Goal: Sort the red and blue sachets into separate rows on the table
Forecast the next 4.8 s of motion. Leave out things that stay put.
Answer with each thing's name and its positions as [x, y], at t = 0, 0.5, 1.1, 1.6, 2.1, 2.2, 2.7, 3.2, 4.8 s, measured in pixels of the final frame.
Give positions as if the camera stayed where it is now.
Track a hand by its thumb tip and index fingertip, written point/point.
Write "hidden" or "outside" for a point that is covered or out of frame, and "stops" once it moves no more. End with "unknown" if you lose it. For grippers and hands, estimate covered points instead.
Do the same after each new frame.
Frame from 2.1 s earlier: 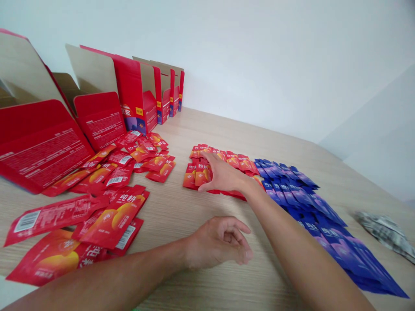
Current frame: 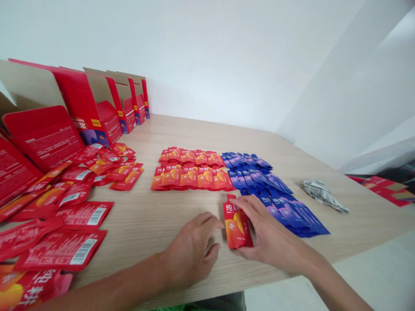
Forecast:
red sachet: [237, 225] [233, 219] [233, 214] stops
red sachet: [63, 250] [63, 250] [63, 250] [63, 250] [89, 234] [108, 230] [190, 234] [208, 222] [215, 214]
red sachet: [23, 289] [23, 289] [23, 289] [23, 289] [23, 289] [23, 289] [23, 289] [23, 289] [12, 299]
left hand: [213, 247]/[225, 236] [222, 242]/[232, 237] [212, 258]/[218, 244] [84, 234]/[86, 229] unknown
right hand: [238, 248]/[226, 204] [234, 248]/[224, 210] [219, 235]/[213, 203] [103, 261]/[110, 227] [107, 249]/[109, 244] [127, 240]/[126, 241] [205, 242]/[197, 234] [234, 233]/[227, 218] [126, 292]/[112, 285]

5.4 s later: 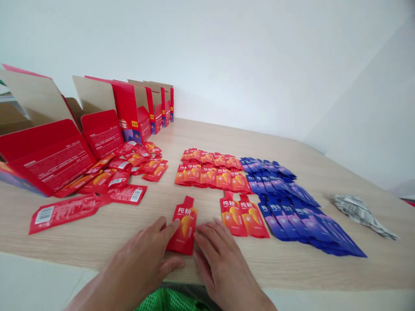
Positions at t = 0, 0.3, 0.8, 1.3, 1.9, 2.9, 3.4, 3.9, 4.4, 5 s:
red sachet: [184, 227] [201, 217] [215, 206] [215, 209] stops
red sachet: [125, 194] [125, 194] [125, 194] [119, 195] [161, 208] [178, 216] [187, 204] [187, 203] [188, 203] [194, 205]
left hand: [173, 255]/[180, 228] [184, 236]/[199, 215] [205, 229]/[214, 215] [154, 200]/[148, 184] [172, 230]/[178, 222] [170, 236]/[180, 210] [188, 231]/[205, 213] [199, 232]/[211, 219] [204, 228]/[212, 217] [204, 227]/[217, 218]
right hand: [198, 250]/[189, 237] [213, 242]/[204, 231] [223, 240]/[213, 229] [221, 241]/[212, 232] [218, 242]/[210, 233] [219, 242]/[209, 233] [239, 233]/[241, 214] [234, 234]/[234, 215] [239, 233]/[233, 215] [246, 232]/[237, 216]

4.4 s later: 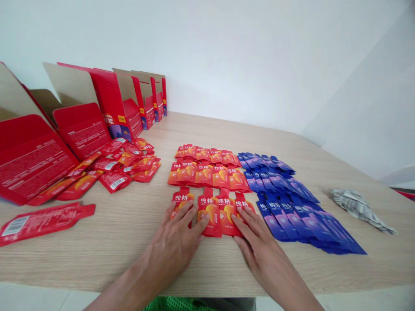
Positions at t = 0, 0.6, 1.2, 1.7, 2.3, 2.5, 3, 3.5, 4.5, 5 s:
red sachet: [182, 205] [189, 206] [191, 219] stops
red sachet: [43, 222] [43, 222] [43, 222] [72, 224] [155, 220] [161, 220] [167, 216] [172, 213] stops
left hand: [199, 232]/[208, 220] [200, 231]/[214, 220] [188, 223]/[196, 204] [67, 230]/[78, 219] [146, 206]/[155, 199] [150, 207]/[161, 198] [172, 239]/[181, 207] [184, 230]/[183, 201] unknown
right hand: [237, 235]/[230, 216] [244, 234]/[235, 217] [237, 239]/[242, 210] [230, 237]/[235, 208] [228, 245]/[231, 217] [227, 245]/[225, 219] [225, 243]/[222, 219] [224, 244]/[222, 220] [226, 247]/[222, 225] [238, 227]/[234, 206]

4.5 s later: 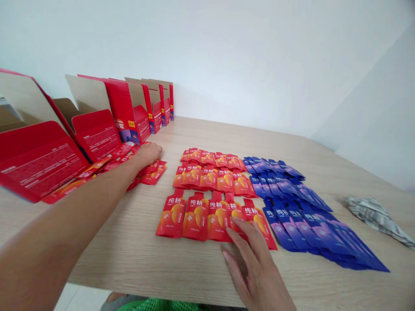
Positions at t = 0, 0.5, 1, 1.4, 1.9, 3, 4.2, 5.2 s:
red sachet: hidden [197, 161] [243, 225] [254, 219] [251, 227] [253, 220] [251, 229] [251, 229]
right hand: [230, 253]/[226, 231] [242, 233]/[238, 211] [241, 242]/[236, 202] [236, 234]/[248, 195] [246, 240]/[238, 200] [254, 241]/[241, 189] [254, 226]/[255, 189] [241, 178]/[238, 187]

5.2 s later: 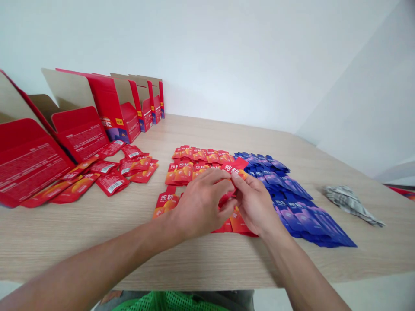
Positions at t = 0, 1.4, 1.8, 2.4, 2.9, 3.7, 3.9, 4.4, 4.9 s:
red sachet: [233, 169] [231, 204] [222, 210] [217, 204] stops
red sachet: hidden hidden hidden [139, 162] [150, 167] [198, 189] [197, 192] [199, 207] [194, 215]
left hand: [231, 196]/[235, 197] [206, 179]/[206, 174] [193, 173]/[194, 170] [151, 154]/[143, 151] unknown
right hand: [229, 171]/[227, 180] [235, 227]/[230, 179] [228, 235]/[220, 188] [224, 228]/[228, 183] [228, 209]/[234, 174] [195, 220]/[211, 168] [196, 222]/[208, 170] [206, 233]/[205, 184] [201, 235]/[205, 186]

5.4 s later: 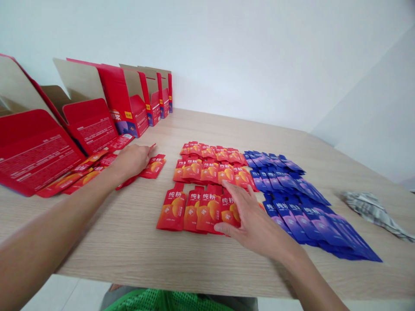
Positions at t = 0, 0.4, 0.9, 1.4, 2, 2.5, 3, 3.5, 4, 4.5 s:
red sachet: [152, 151] [165, 164] [195, 193] [185, 209] stops
red sachet: hidden [138, 161] [138, 161] [138, 161] hidden hidden hidden [184, 170] [193, 156] [202, 146]
left hand: [150, 155]/[145, 158] [174, 174]/[181, 169] [187, 185]/[183, 174] [181, 197]/[179, 190] [155, 164]/[153, 161] [157, 161]/[152, 159] unknown
right hand: [215, 224]/[220, 181] [220, 185]/[215, 181] [199, 181]/[205, 187] [194, 191]/[202, 203] [197, 194]/[200, 195] [194, 197]/[196, 197] [205, 204]/[204, 205] [185, 191]/[186, 151] [198, 174]/[195, 134] [202, 158]/[207, 136]

